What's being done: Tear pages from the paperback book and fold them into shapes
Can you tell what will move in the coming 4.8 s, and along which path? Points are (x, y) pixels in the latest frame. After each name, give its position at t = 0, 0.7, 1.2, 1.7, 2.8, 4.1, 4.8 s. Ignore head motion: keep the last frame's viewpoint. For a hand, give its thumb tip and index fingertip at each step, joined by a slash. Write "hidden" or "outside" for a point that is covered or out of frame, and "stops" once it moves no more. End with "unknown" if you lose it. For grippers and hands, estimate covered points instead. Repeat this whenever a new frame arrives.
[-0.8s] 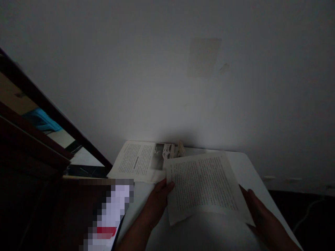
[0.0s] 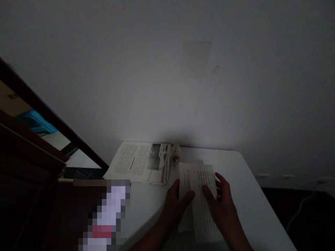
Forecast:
left hand: (193, 191)/(192, 181) (191, 191)/(193, 195) (189, 186)/(188, 193) (188, 187)/(185, 195) (185, 186)/(186, 195) (185, 185)/(186, 195) (186, 185)/(188, 193)
right hand: (206, 186)/(215, 174) (209, 188)/(207, 181) (206, 183)/(205, 175) stops

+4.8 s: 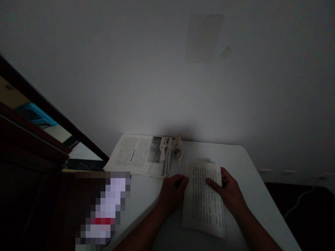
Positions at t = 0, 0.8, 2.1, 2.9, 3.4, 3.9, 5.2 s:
loose printed book page: (204, 197) (202, 195) (202, 193) (201, 192) (200, 191) (200, 192) (197, 189)
left hand: (187, 178)/(189, 186) (186, 177)/(186, 186) (186, 176)/(186, 184) (185, 175)/(186, 184) (183, 174)/(185, 181) (183, 174)/(185, 180) (187, 179)/(186, 184)
right hand: (208, 178)/(210, 170) (205, 187)/(205, 171) (209, 187)/(209, 170) (209, 186)/(208, 171) (213, 184)/(211, 169) (216, 185)/(212, 173) (216, 182)/(219, 193)

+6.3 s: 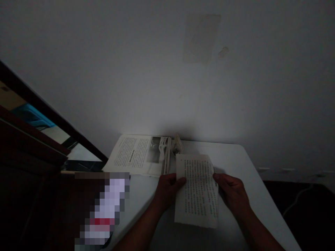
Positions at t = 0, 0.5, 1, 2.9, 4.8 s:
loose printed book page: (196, 190) (196, 192) (197, 193) (200, 197) (193, 184)
left hand: (186, 179)/(186, 183) (187, 180)/(186, 184) (187, 181)/(185, 187) (189, 185)/(184, 193) (182, 177)/(181, 181)

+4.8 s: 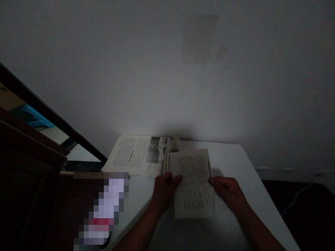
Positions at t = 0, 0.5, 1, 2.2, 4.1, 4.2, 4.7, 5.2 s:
loose printed book page: (192, 183) (192, 183) (189, 179) (185, 174) (196, 182) (196, 182) (207, 196) (197, 200)
left hand: (181, 177)/(180, 181) (180, 175)/(180, 179) (178, 174)/(179, 175) (174, 170)/(175, 169) (182, 178)/(181, 183) (182, 178)/(179, 186) (178, 177)/(175, 190) (205, 203)/(206, 200)
right hand: (210, 180)/(209, 191) (210, 181)/(209, 192) (209, 183)/(209, 193) (206, 186)/(206, 195) (211, 180)/(206, 182) (211, 179)/(206, 180) (218, 185)/(216, 189) (220, 194)/(216, 194)

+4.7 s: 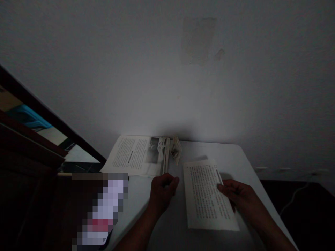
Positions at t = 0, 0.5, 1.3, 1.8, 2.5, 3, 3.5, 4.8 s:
loose printed book page: (207, 196) (197, 200) stops
left hand: (177, 178)/(175, 191) (205, 203)/(205, 201) (205, 197)/(206, 190) (209, 204)/(207, 194) (206, 199)/(206, 193) stops
right hand: (218, 186)/(215, 189) (220, 195)/(216, 194) (214, 200)/(211, 199) (208, 181)/(206, 181) (209, 183)/(207, 179) (220, 229)/(217, 213) (219, 234)/(214, 208) (207, 178)/(205, 170)

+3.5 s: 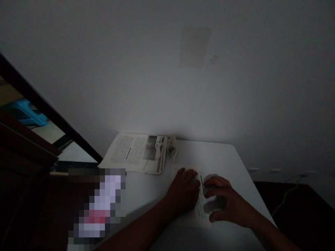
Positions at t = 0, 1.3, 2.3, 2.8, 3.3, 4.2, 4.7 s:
loose printed book page: (191, 196) (191, 195) (192, 196) (201, 192) (203, 189) (201, 164) (202, 165)
left hand: (199, 192)/(199, 186) (198, 191)/(200, 186) (198, 192)/(200, 186) (191, 181)/(192, 172) (192, 176)/(190, 170) (180, 176)/(184, 162) (190, 179)/(191, 190)
right hand: (210, 222)/(206, 199) (201, 172)/(199, 165) (204, 168)/(203, 168) (218, 163)/(223, 161) (224, 164)/(224, 160) (219, 179)/(218, 175) (226, 171)/(224, 175)

